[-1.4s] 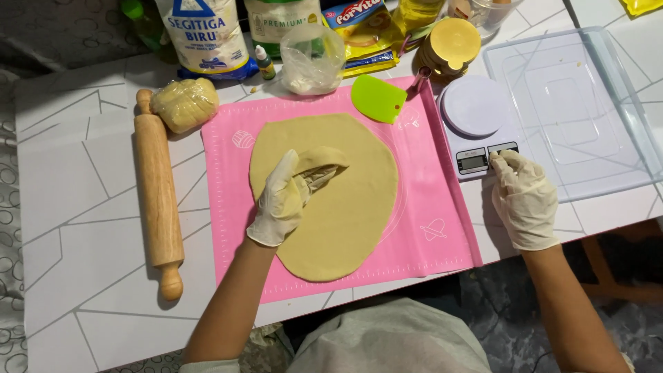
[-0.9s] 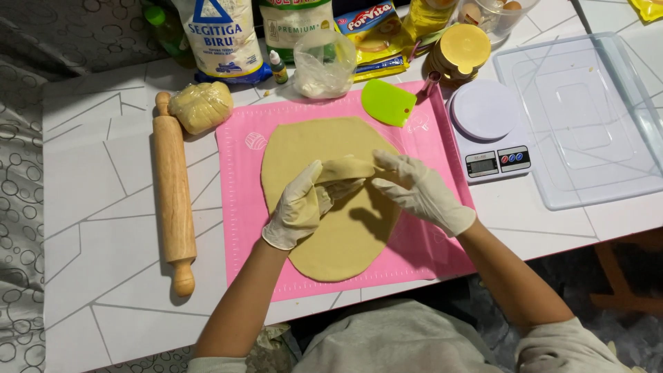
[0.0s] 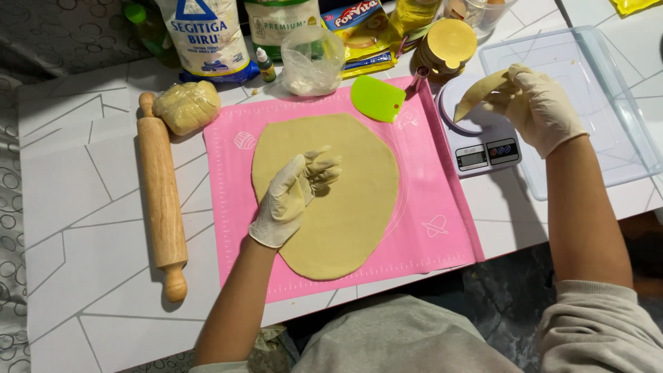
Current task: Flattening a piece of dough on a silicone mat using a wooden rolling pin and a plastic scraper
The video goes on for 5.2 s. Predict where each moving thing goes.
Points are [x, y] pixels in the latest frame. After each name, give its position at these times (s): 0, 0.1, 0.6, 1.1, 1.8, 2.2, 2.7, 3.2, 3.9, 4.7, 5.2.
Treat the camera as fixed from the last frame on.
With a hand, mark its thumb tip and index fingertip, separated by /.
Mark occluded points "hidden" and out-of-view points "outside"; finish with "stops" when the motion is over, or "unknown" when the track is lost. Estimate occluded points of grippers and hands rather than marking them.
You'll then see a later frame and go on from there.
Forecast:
strip of dough: [480, 92] [481, 98] [472, 103] [470, 102] [470, 102] [470, 102] [470, 102] [466, 102] [472, 106] [466, 90] [478, 102]
left hand: [299, 157]/[327, 149] [299, 158]/[327, 149] [299, 158]/[327, 149] [305, 162]/[321, 166] [317, 172]/[313, 142] stops
right hand: [508, 84]/[514, 86] [506, 86]/[521, 93] [477, 92]/[470, 95] [405, 167]/[396, 163] [384, 167]/[385, 160] [388, 164]/[387, 155] [495, 111]/[472, 95] [474, 87]/[466, 84] [524, 77]/[515, 75] [478, 95]/[482, 95] [493, 102]/[489, 97]

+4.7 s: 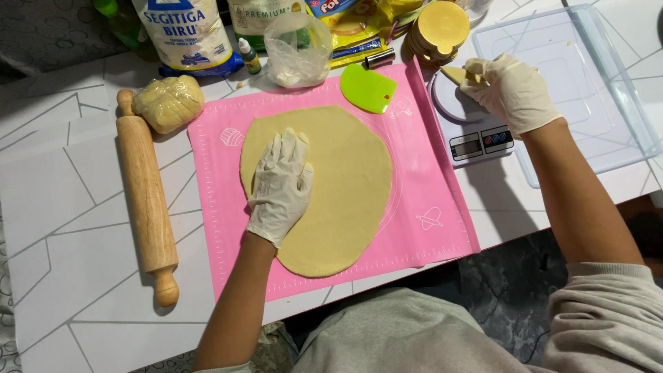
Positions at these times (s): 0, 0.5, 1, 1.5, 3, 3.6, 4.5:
strip of dough: [460, 77] [473, 89] stops
green plastic dough scraper: [368, 89] [368, 89] [368, 89] [368, 89] [368, 123] [379, 143] [397, 199]
left hand: [306, 168]/[301, 134] [306, 168]/[302, 134] [310, 167]/[306, 137] [336, 187]/[328, 149] [267, 153]/[262, 126] stops
right hand: [472, 81]/[476, 81] [488, 89]/[484, 83] [395, 181]/[399, 179] [364, 197]/[367, 188] [366, 119]/[366, 80] [389, 145]/[377, 114] [412, 204]/[387, 187]

